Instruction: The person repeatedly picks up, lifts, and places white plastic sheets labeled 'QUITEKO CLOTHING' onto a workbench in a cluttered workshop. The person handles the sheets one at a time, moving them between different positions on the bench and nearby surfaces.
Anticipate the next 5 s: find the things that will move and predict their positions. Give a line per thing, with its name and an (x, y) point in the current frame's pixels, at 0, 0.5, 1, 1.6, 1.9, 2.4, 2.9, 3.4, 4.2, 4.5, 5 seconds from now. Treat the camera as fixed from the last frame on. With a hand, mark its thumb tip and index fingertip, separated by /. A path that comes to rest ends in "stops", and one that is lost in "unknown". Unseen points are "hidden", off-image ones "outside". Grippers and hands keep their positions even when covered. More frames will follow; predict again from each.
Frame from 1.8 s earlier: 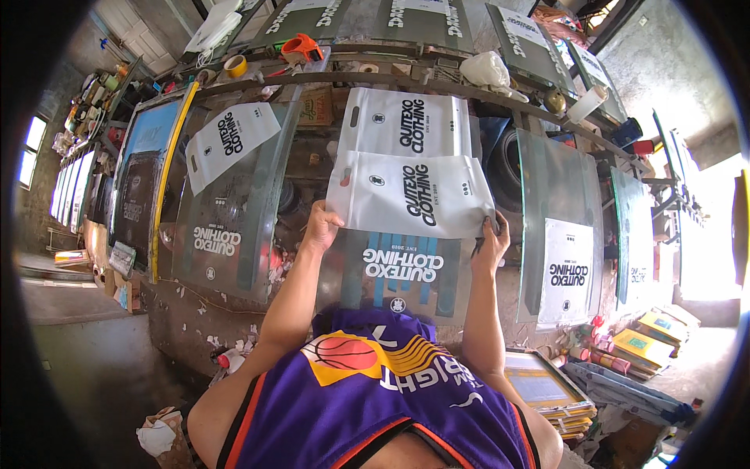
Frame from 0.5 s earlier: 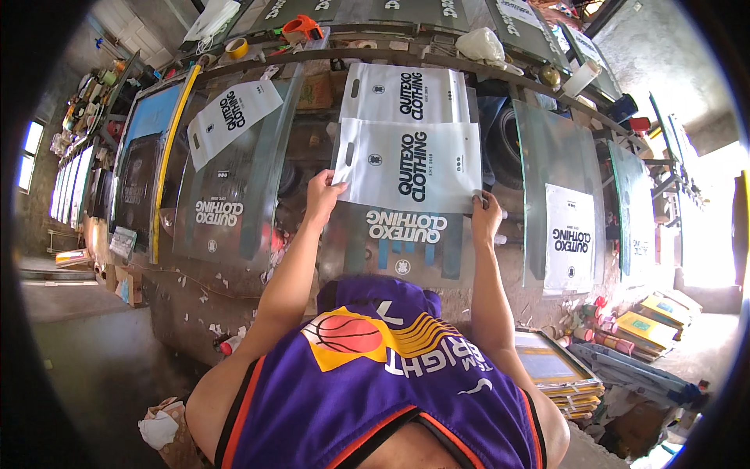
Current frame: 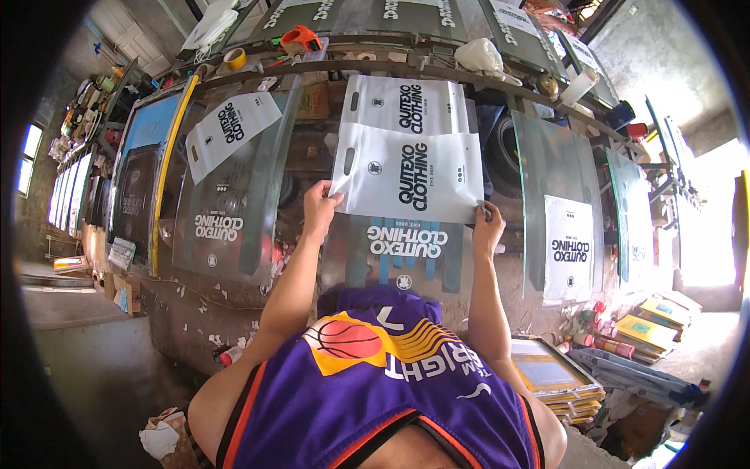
white printed plastic bag: (230, 130) (230, 130) (230, 130) (230, 130) (230, 130) (232, 131) (229, 129) (221, 169) (378, 249) (420, 275) (409, 269)
left hand: (341, 195)/(340, 185) (342, 201)/(334, 194) (318, 254)/(310, 247) (247, 226)/(247, 222) (220, 210)/(222, 208) (211, 180)/(213, 192) (213, 176)/(216, 183) (180, 203)/(179, 207) (291, 303)/(293, 301) (332, 312)/(331, 309) (336, 299)/(333, 302)
right hand: (480, 207)/(483, 202) (476, 214)/(484, 210) (440, 235)/(445, 227) (315, 210)/(318, 205) (268, 191)/(272, 187) (264, 176)/(269, 172) (262, 174)/(269, 170) (282, 150)/(278, 151) (475, 256)/(473, 239) (503, 283)/(506, 268) (471, 299)/(473, 280)

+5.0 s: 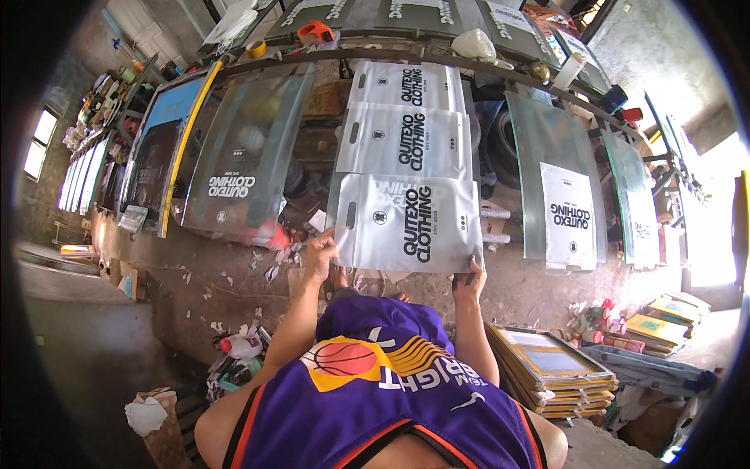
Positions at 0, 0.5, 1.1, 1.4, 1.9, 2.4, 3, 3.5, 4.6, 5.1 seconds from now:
white printed plastic bag: (570, 217) (570, 217) (570, 217) (570, 217) (570, 217) (570, 217) (570, 217) (560, 220) (576, 160) (563, 193)
left hand: (337, 253)/(334, 256) (341, 233)/(343, 221) (339, 225)/(342, 207) (340, 222)/(339, 210) (356, 229)/(354, 221) (394, 231)/(396, 222) (510, 268)/(507, 272) (537, 260)/(533, 266) (547, 152)/(551, 153) (556, 238)/(554, 236)
right hand: (472, 259)/(474, 243) (482, 244)/(485, 240) (477, 246)/(481, 238) (477, 245)/(481, 238) (486, 244)/(490, 236) (480, 245)/(488, 234) (564, 262)/(571, 259) (580, 263)/(576, 269) (604, 195)/(602, 193) (566, 239)/(557, 241)

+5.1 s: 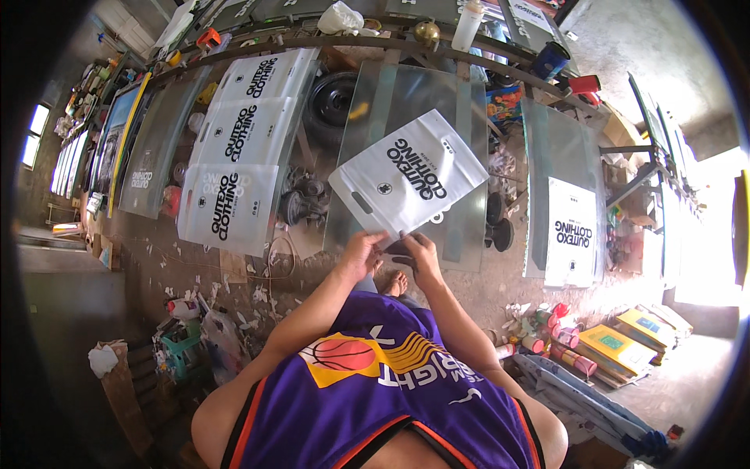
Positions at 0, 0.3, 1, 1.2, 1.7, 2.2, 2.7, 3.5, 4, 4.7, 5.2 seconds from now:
white printed plastic bag: (408, 176) (393, 194) (388, 178) (395, 156) (415, 71) (416, 79) stops
white printed plastic bag: (571, 233) (571, 233) (571, 233) (571, 233) (571, 233) (571, 233) (571, 233) (563, 234) (570, 238) (626, 194) (476, 180)
left hand: (385, 232)/(389, 229) (345, 244)/(350, 228) (328, 189)/(336, 169) (329, 163)/(338, 142) (351, 88)/(356, 75) (357, 125)/(354, 117) (394, 171)/(396, 162) (524, 286)/(520, 286) (537, 271)/(535, 277) (595, 167)/(592, 172) (390, 147)/(392, 145)
right hand: (406, 234)/(401, 235) (467, 207)/(464, 204) (460, 191)/(460, 187) (473, 164)/(473, 160) (492, 94)/(493, 92) (484, 133)/(485, 132) (497, 182)/(500, 178) (575, 275)/(577, 272) (584, 270)/(578, 273) (642, 211)/(639, 209) (475, 231)/(470, 229)

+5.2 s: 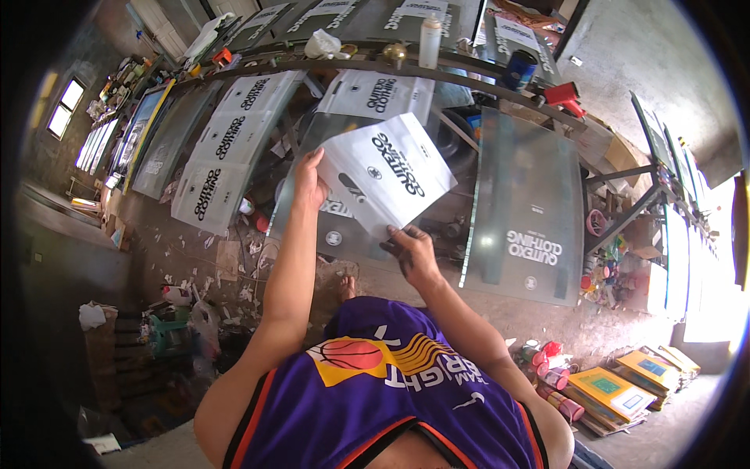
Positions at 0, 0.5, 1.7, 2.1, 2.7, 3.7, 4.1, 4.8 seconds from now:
white printed plastic bag: (387, 174) (350, 178) (354, 144) (358, 138) (361, 146) (375, 151) (375, 151) hidden
left hand: (323, 148)/(329, 148) (320, 213)/(324, 206) (305, 166)/(309, 159) (310, 162)/(313, 155) (310, 173)/(310, 168) (484, 261)/(485, 255) (576, 320)/(574, 317) (653, 306)/(651, 308)
right hand: (394, 228)/(391, 226) (322, 227)/(321, 226) (421, 180)/(422, 175) (419, 178)/(423, 172) (424, 185)/(426, 184) (532, 314)/(542, 314) (578, 366)/(581, 364) (649, 346)/(649, 345)

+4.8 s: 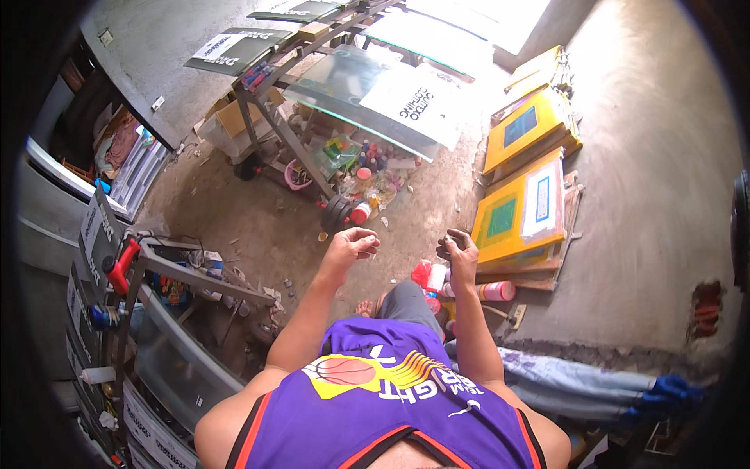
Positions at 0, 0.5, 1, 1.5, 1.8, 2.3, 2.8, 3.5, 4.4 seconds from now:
white printed plastic bag: (416, 104) (416, 104) (420, 107) (395, 39) (394, 67) (412, 119) (458, 53) stops
white printed plastic bag: hidden (460, 53) (460, 53) (460, 53) (460, 53) (460, 53) (460, 53) (456, 61) (450, 22)
left hand: (371, 237)/(375, 237) (437, 156)/(439, 165) (429, 151)/(432, 155) (383, 40)/(389, 48) (400, 96)/(403, 100) (427, 159)/(426, 163) (457, 103)/(455, 106) (477, 87)/(477, 92) (460, 25)/(461, 28)
right hand: (448, 239)/(448, 231) (465, 128)/(466, 126) (452, 112)/(452, 120) (424, 10)/(420, 14) (433, 59)/(428, 64) (461, 117)/(459, 121) (471, 89)/(469, 93) (484, 69)/(483, 75) (471, 12)/(467, 14)

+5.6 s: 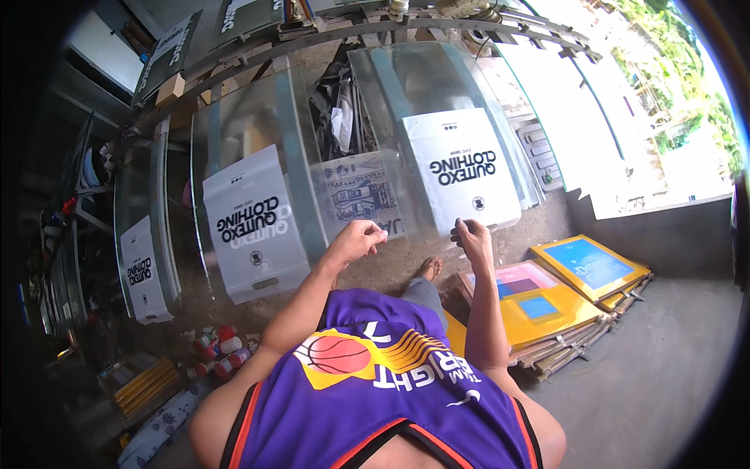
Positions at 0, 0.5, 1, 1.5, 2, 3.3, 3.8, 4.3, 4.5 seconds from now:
white printed plastic bag: (463, 171) (455, 177) (469, 140) (458, 114) (451, 153) stops
white printed plastic bag: hidden (587, 144) (587, 144) (587, 144) (587, 144) (593, 142) (616, 95) (569, 136) (571, 135)
left hand: (382, 231)/(382, 239) (435, 240)/(433, 250) (437, 133)/(436, 142) (431, 162)/(427, 174) (431, 193)/(424, 196) (578, 159)/(576, 165) (608, 100)/(604, 106) (557, 167)/(552, 176) (571, 151)/(562, 153)
right hand: (458, 222)/(457, 228) (507, 216)/(501, 220) (530, 126)/(524, 129) (519, 147)/(513, 142) (523, 197)/(519, 201) (603, 153)/(599, 157) (633, 103)/(626, 99) (601, 170)/(596, 177) (611, 169)/(606, 175)

